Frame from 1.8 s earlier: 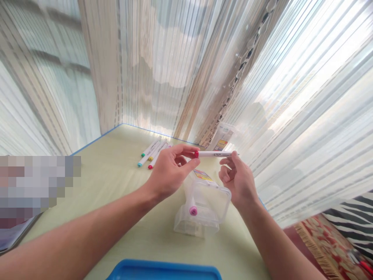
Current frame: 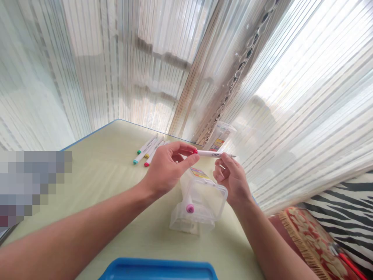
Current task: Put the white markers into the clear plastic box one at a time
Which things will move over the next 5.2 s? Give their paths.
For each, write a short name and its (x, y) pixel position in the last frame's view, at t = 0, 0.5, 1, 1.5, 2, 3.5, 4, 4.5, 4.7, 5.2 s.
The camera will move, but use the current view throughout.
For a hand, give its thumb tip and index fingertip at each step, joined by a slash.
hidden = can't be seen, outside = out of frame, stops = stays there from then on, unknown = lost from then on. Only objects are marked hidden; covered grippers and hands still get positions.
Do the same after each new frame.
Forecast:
white marker with red end and gray cap: (214, 154) (212, 152) (212, 151) (210, 151) (210, 152) (205, 141) (214, 154) (216, 153) (223, 151) (272, 173)
left hand: (200, 158)/(197, 153) (194, 152)/(191, 151) (199, 154)/(196, 149) (189, 149)/(190, 148) (189, 150)/(188, 151) (186, 145)/(184, 149) (197, 158)/(194, 154) (196, 161)/(193, 154) (191, 158)/(190, 151) (183, 156)/(186, 151)
right hand: (224, 153)/(220, 160) (225, 153)/(219, 156) (226, 152)/(221, 154) (225, 154)/(221, 154) (224, 156)/(222, 149) (221, 157)/(219, 148) (227, 152)/(218, 151) (233, 152)/(226, 151) (242, 151)/(235, 149) (311, 178)/(295, 164)

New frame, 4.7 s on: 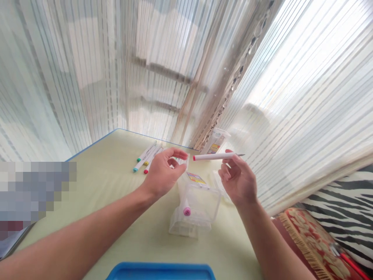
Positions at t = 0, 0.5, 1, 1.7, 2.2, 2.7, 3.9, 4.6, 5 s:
white marker with red end and gray cap: (218, 156) (261, 176) (227, 224) (196, 210) (193, 207) (190, 202) stops
left hand: (188, 164)/(187, 158) (181, 163)/(183, 158) (183, 168)/(186, 164) (182, 167)/(185, 165) (183, 167)/(185, 165) (182, 167)/(185, 165) (180, 169)/(185, 169) (146, 149)/(151, 147) (141, 156)/(142, 157)
right hand: (234, 156)/(228, 154) (289, 180)/(276, 168) (234, 240)/(234, 223) (203, 232)/(205, 219) (198, 222)/(196, 210) (204, 228)/(192, 201) (254, 171)/(240, 167) (211, 161)/(207, 161) (209, 164)/(205, 163)

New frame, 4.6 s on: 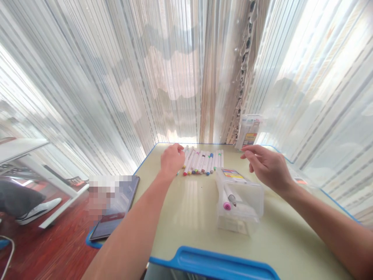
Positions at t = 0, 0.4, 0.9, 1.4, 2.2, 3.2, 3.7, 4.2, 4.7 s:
white marker with green ends: (181, 156) (181, 156) (181, 149) (228, 150) (223, 153) stops
left hand: (181, 154)/(184, 152) (178, 161)/(180, 162) (176, 154)/(177, 156) (210, 155)/(214, 155) (202, 150)/(208, 151) (208, 154)/(212, 156) (215, 155)/(213, 156) (209, 152)/(211, 154) (202, 151)/(208, 153)
right hand: (246, 153)/(242, 154) (244, 157)/(240, 156) (244, 157)/(240, 157) (244, 152)/(242, 141) (241, 154)/(238, 154) (245, 152)/(239, 155) (244, 152)/(239, 155) (247, 151)/(240, 153) (250, 149)/(244, 151)

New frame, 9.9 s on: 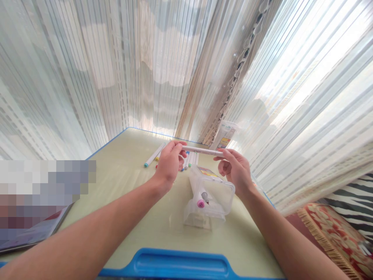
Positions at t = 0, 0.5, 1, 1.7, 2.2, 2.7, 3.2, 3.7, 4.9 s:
left hand: (182, 147)/(186, 147) (189, 149)/(190, 148) (195, 150)/(192, 149) (183, 146)/(189, 145) (183, 146)/(190, 147) (183, 147)/(188, 148) (181, 148)/(185, 147) (181, 147)/(186, 148) (193, 149)/(190, 149)

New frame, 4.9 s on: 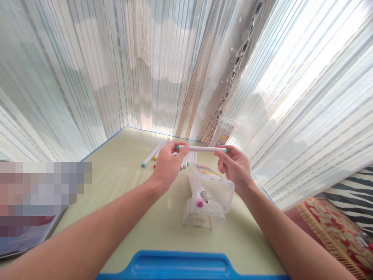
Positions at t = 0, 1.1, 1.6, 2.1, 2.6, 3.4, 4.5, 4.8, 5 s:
white marker with green ends: (202, 149) (205, 152) (204, 149) (203, 148) (208, 148) (211, 149) (201, 150) (202, 150) (204, 150)
left hand: (190, 147)/(188, 148) (195, 148)/(192, 152) (188, 146)/(188, 148) (187, 148)/(187, 147) (203, 155)/(200, 144) (206, 153)/(203, 144) (185, 151)/(187, 150) stops
right hand: (218, 151)/(220, 150) (214, 153)/(218, 153) (216, 153)/(217, 149) (217, 151)/(217, 148) (219, 150)/(216, 148) (218, 151)/(216, 148) (221, 160)/(217, 146) stops

